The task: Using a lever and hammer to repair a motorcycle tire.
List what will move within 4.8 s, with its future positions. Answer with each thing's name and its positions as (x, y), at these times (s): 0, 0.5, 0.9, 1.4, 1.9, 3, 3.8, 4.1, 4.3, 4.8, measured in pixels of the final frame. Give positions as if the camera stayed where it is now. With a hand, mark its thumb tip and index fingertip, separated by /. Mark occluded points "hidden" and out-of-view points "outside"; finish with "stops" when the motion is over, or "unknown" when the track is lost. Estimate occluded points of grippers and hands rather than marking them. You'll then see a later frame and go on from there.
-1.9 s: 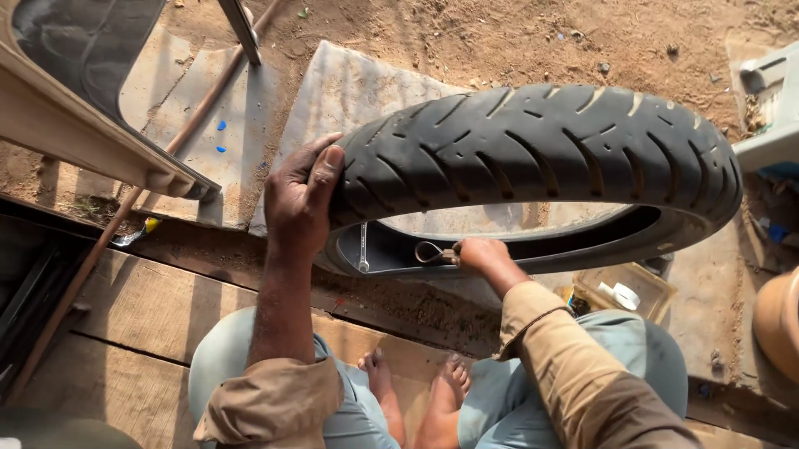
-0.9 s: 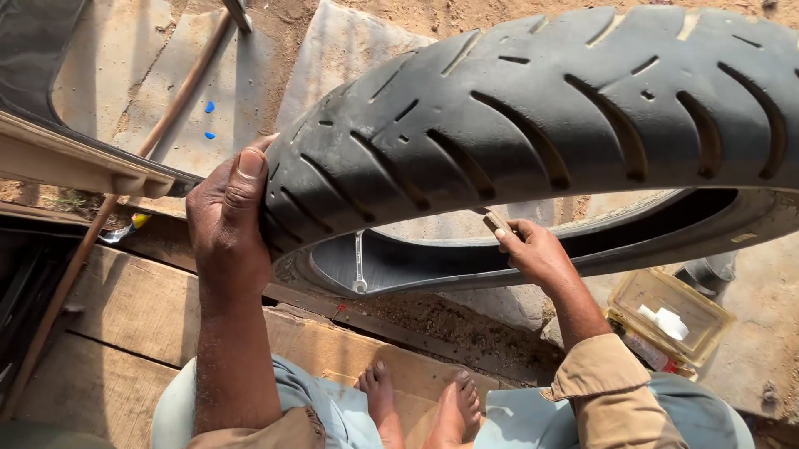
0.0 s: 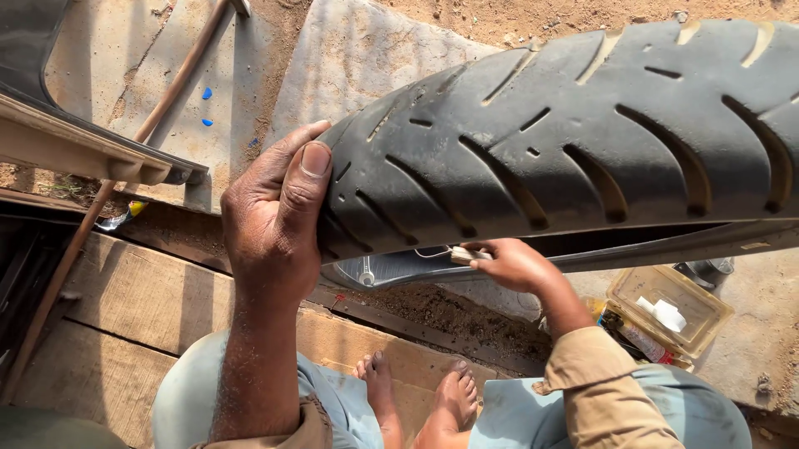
black motorcycle tire: (568, 143) (562, 153) (561, 161) (567, 151) (580, 167) (584, 173) (628, 194) (617, 195) (599, 193) (589, 200)
wooden-handled metal loop scraper: (459, 254) (435, 257) (438, 256) (416, 249) (439, 263) (449, 268) (417, 283) (412, 290) (423, 281) (410, 278)
left hand: (317, 150)/(327, 127) (318, 161)/(322, 133) (312, 160)/(318, 134) (308, 153)/(315, 125) (316, 157)/(320, 137) (324, 175)/(335, 162) (401, 179)/(383, 161) (408, 196)/(379, 162) (397, 194)/(375, 162) (394, 194)/(375, 159)
right hand: (469, 265)/(466, 245) (462, 270)/(434, 255) (456, 262)/(436, 250) (454, 268)/(423, 247) (457, 284)/(454, 252) (446, 275)/(456, 264) (414, 258)/(407, 266) (402, 259)/(396, 263) (411, 263)/(406, 263) (400, 262)/(405, 260)

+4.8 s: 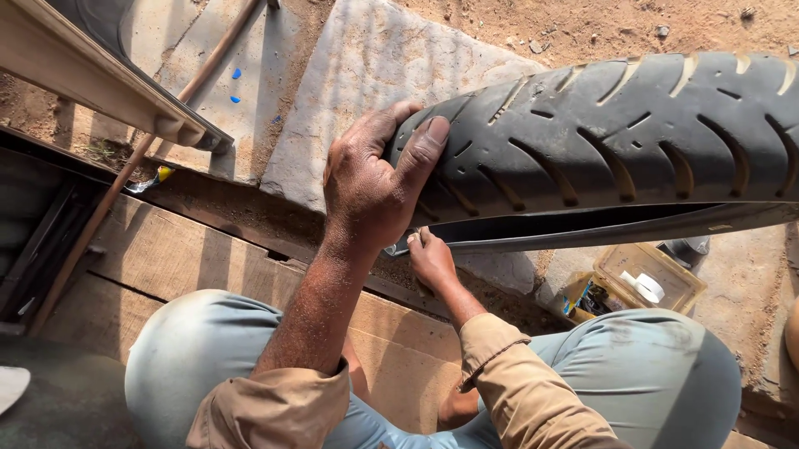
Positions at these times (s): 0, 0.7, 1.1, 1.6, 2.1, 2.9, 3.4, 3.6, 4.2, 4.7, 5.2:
black motorcycle tire: (605, 140) (615, 146) (610, 144) (609, 152) (616, 144) (613, 141) (615, 140) (616, 141) (605, 136) (580, 152) (572, 154)
wooden-handled metal loop scraper: (418, 249) (434, 248) (422, 237) (438, 249) (415, 228) (425, 246) (443, 244) (425, 246) (447, 246) (435, 257) hidden
left hand: (444, 128)/(420, 107) (429, 128)/(411, 108) (439, 125)/(419, 109) (432, 133)/(411, 113) (424, 120)/(407, 102) (420, 113)/(408, 101) (422, 111)/(409, 99) (429, 110)/(415, 100) (424, 107)/(415, 99) (456, 119)/(432, 102) (459, 119)/(435, 107)
right hand: (410, 233)/(415, 233) (425, 240)/(422, 236) (416, 236)/(418, 224) (425, 242)/(429, 234) (410, 231)/(420, 224) (422, 231)/(418, 230) (436, 232)/(431, 236) (421, 230)/(419, 230) (439, 236)/(438, 246) (428, 228)/(425, 236) (424, 227)/(421, 233)

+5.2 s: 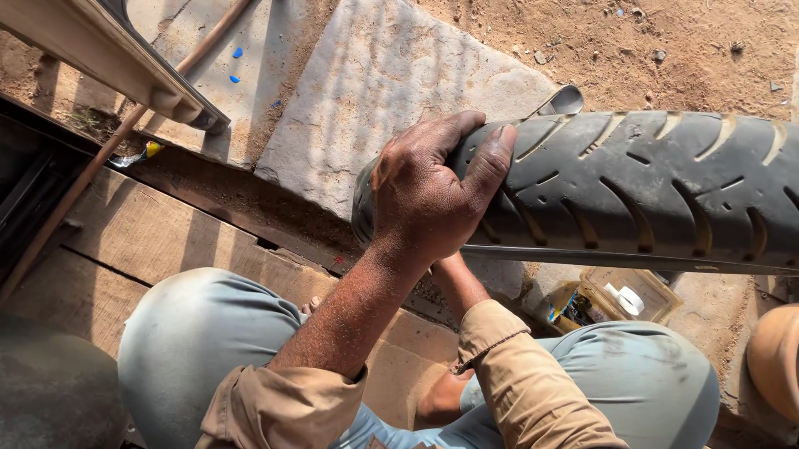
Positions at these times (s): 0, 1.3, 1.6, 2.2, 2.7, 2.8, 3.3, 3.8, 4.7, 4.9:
black motorcycle tire: (618, 185) (621, 181) (632, 186) (632, 186) (629, 189) (629, 182) (617, 193) (608, 193) (630, 189) (639, 195)
left hand: (509, 138)/(480, 122) (507, 129)/(477, 113) (517, 134)/(488, 118) (518, 135)/(489, 119) (521, 133)/(488, 115) (522, 133)/(487, 112) (509, 137)/(481, 120) (499, 140)/(472, 119) (489, 134)/(468, 118) (471, 132)/(458, 118)
right hand: (425, 230)/(420, 235) (434, 240)/(429, 239) (424, 223)/(420, 222) (419, 220)/(415, 215) (416, 228)/(415, 224) (418, 225)/(411, 227) (410, 222)/(407, 222) (408, 225)/(411, 224) (418, 243)/(420, 240) (420, 239)/(417, 239)

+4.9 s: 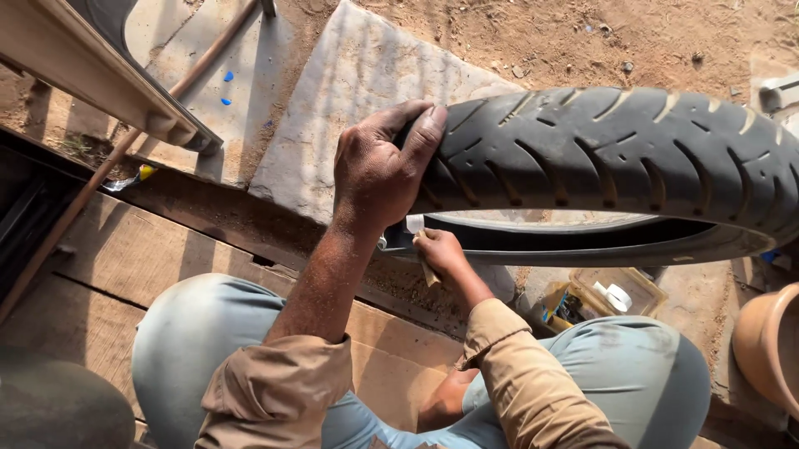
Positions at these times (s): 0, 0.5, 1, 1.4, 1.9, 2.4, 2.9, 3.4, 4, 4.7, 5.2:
black motorcycle tire: (593, 160) (588, 156) (583, 170) (570, 139) (589, 159) (591, 150) (583, 146) (531, 126) (476, 236) (499, 185) (513, 195)
wooden-handled metal loop scraper: (423, 252) (479, 224) (441, 247) (533, 205) (488, 234) (430, 227) (437, 239) outside (649, 224) outside (755, 210)
left hand: (441, 114)/(431, 105) (400, 107)/(404, 101) (382, 113)/(387, 111) (360, 84)/(376, 104) (391, 98)/(396, 112) (388, 90)/(392, 106) (379, 90)/(388, 108) (298, 85)/(322, 91) (295, 176)/(319, 215) (257, 133)/(286, 123) (314, 123)/(346, 127)
right hand: (412, 238)/(409, 239) (475, 217)/(474, 202) (437, 264)/(445, 257) (513, 240)/(516, 233) (459, 246)/(470, 247) (412, 264)/(427, 266) (433, 266)/(447, 265) (780, 273)/(751, 279) (657, 283)/(639, 274) (744, 224)/(710, 211) (709, 228)/(700, 208)

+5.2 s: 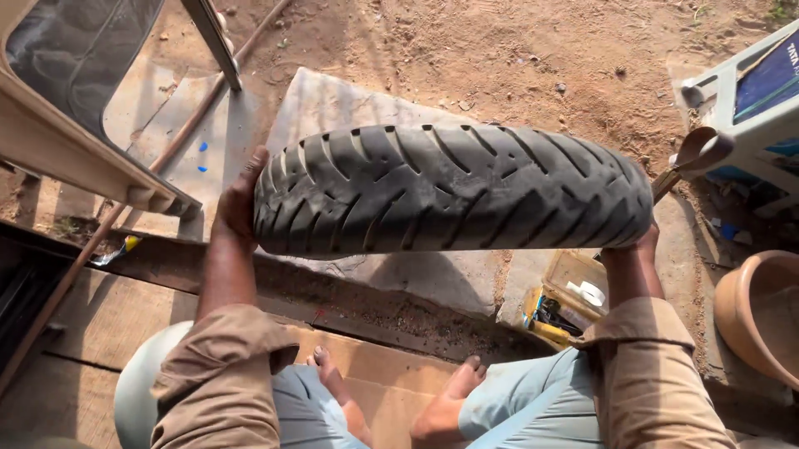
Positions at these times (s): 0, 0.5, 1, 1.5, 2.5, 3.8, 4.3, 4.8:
black motorcycle tire: (452, 190) (438, 191) (445, 263) (464, 129) (456, 255) (437, 180) (440, 264) (449, 155)
wooden-handled metal loop scraper: (677, 170) (649, 169) (632, 170) (754, 162) (594, 203) (617, 140) (640, 164) (688, 180)
left hand: (256, 147)/(290, 151) (238, 160)/(259, 181) (269, 159)/(291, 176) (220, 132)/(257, 128) (272, 175)/(294, 193) (242, 148)/(278, 160) (253, 161)/(287, 169) (228, 154)/(257, 149)
right hand: (643, 194)/(632, 178) (608, 196)/(603, 192) (616, 199)/(601, 198) (724, 164)/(682, 138) (640, 197)/(628, 191) (652, 197)/(622, 190) (622, 197)/(601, 197) (652, 198)/(647, 201)

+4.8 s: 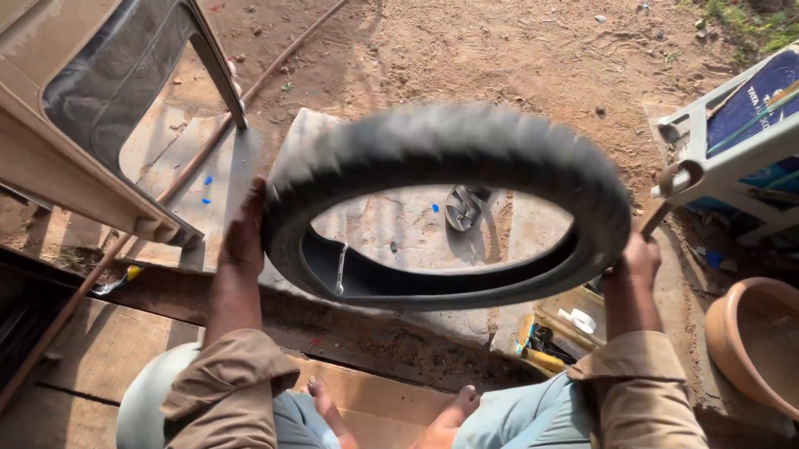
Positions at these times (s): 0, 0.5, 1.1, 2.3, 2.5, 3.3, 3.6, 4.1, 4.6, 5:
black motorcycle tire: (446, 181) (438, 200) (453, 153) (450, 128) (444, 127) (448, 133) stops
wooden-handled metal loop scraper: (662, 205) (690, 213) (662, 196) (452, 281) (445, 274) (453, 253) stops
left hand: (244, 180)/(269, 175) (269, 175)/(294, 185) (293, 160)/(302, 163) (384, 197)/(338, 136) (377, 191)/(333, 132) (393, 205)/(343, 135) (395, 207)/(347, 140) (397, 205)/(349, 136) (386, 199)/(348, 135) (352, 168)/(340, 138)
right hand: (635, 221)/(631, 223) (648, 217)/(644, 223) (626, 194)/(616, 206) (476, 315)/(478, 298) (473, 301)/(467, 290) (387, 300)/(389, 282) (385, 300)/(387, 284) (386, 294)/(388, 282) (388, 295)/(392, 278) (390, 293)/(377, 260)

